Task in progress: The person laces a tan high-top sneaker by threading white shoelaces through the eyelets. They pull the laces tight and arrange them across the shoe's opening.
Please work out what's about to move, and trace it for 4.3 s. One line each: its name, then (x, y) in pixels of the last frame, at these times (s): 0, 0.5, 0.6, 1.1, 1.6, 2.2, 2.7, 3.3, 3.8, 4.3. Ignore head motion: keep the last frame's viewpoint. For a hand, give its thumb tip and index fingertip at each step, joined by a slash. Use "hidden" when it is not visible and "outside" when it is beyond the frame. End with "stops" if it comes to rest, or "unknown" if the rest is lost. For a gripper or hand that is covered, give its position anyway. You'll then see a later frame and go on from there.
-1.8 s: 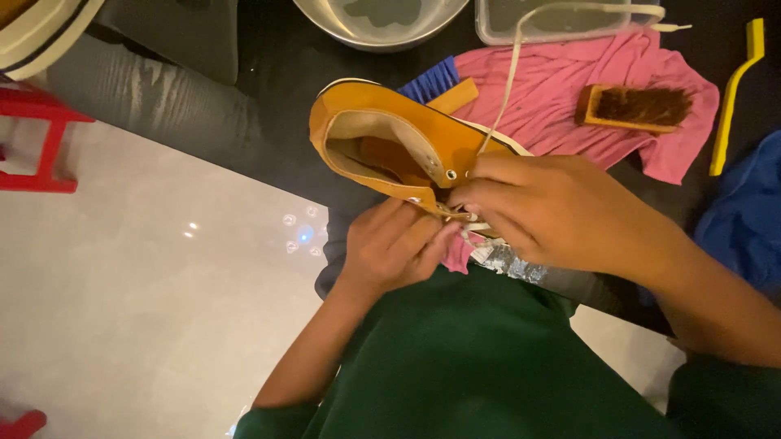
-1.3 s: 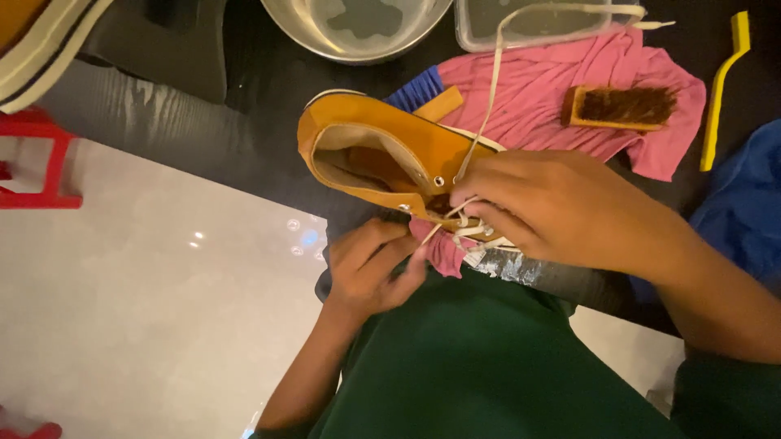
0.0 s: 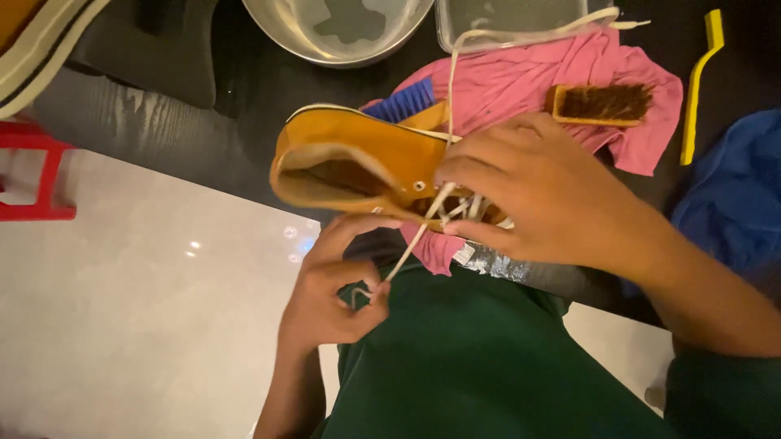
tan high-top sneaker: (388, 171) (386, 169) (388, 169) (386, 170) (390, 171) (398, 175) (401, 176) (400, 175) (413, 173) (407, 174)
white shoelace: (437, 207) (438, 205) (436, 211) (434, 209) (440, 211) (450, 209) (451, 207) (455, 204) (466, 194) (462, 196)
left hand: (389, 281)/(378, 297) (422, 221)/(415, 221) (417, 247)/(409, 247) (434, 225)/(414, 214) (373, 280)/(354, 256) (421, 236)/(410, 245) (412, 256)/(378, 267) (429, 228)/(410, 234) (380, 305)/(336, 301) (429, 238)/(413, 241)
right hand: (453, 236)/(438, 182) (452, 229)/(436, 187) (452, 226)/(437, 184) (450, 220)/(441, 186) (453, 221)/(438, 182) (474, 193)/(455, 185) (464, 168)/(462, 162) (476, 156)/(478, 155) (483, 132)/(489, 135) (482, 137)/(488, 138)

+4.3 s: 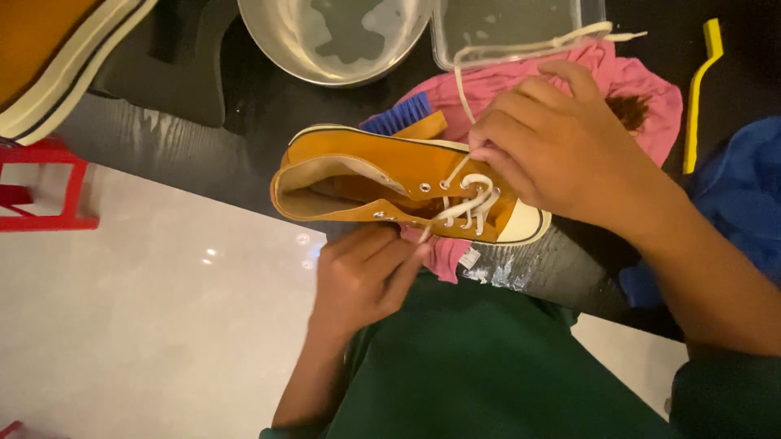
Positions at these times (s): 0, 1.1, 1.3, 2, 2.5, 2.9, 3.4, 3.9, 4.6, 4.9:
tan high-top sneaker: (406, 185) (416, 188) (416, 188) (416, 188) (416, 188) (441, 191) (425, 182) (431, 195) (421, 200) (421, 201)
white shoelace: (460, 206) (450, 219) (448, 224) (457, 220) (465, 202) (457, 213) (475, 213) (446, 196) (444, 202) (446, 205)
left hand: (427, 248)/(413, 251) (447, 290)/(433, 287) (400, 264)/(391, 275) (415, 261)/(401, 272) (398, 287)/(367, 284) (399, 199)/(409, 197) (417, 188)/(430, 203) (394, 173)/(378, 188) (383, 175)/(381, 181) (379, 177)/(385, 180)
right hand: (479, 148)/(485, 150) (457, 337)/(480, 319) (484, 274)/(490, 278) outside (741, 100)/(749, 56) (551, 196)/(573, 215) (491, 208)/(506, 197) (444, 197)/(454, 207) (453, 186)/(451, 215) (448, 193)/(453, 218)

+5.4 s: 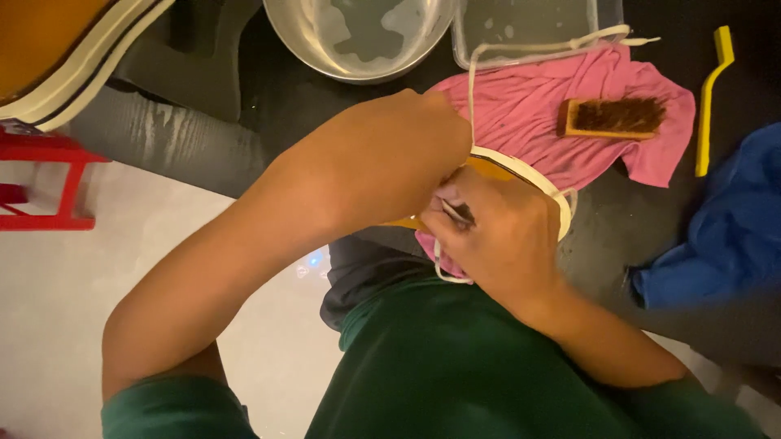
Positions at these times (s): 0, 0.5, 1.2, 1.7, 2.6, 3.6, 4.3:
tan high-top sneaker: (433, 193) (423, 202) (435, 198) (429, 188) (430, 187) (426, 171) (423, 176)
white shoelace: (451, 211) (461, 213) (465, 209) (457, 214) (453, 213) (449, 162) (457, 110)
left hand: (382, 171)/(405, 173) (415, 170)/(404, 159) (406, 151)/(417, 160) (435, 221)/(414, 200) (408, 196)/(402, 218) (433, 225)/(407, 216) (423, 242)/(424, 229)
right hand: (436, 191)/(455, 208) (449, 197)/(471, 193) (487, 186)/(479, 174) (441, 202)/(431, 195) (449, 198)/(431, 166) (479, 153)/(445, 122) (442, 175)/(429, 190)

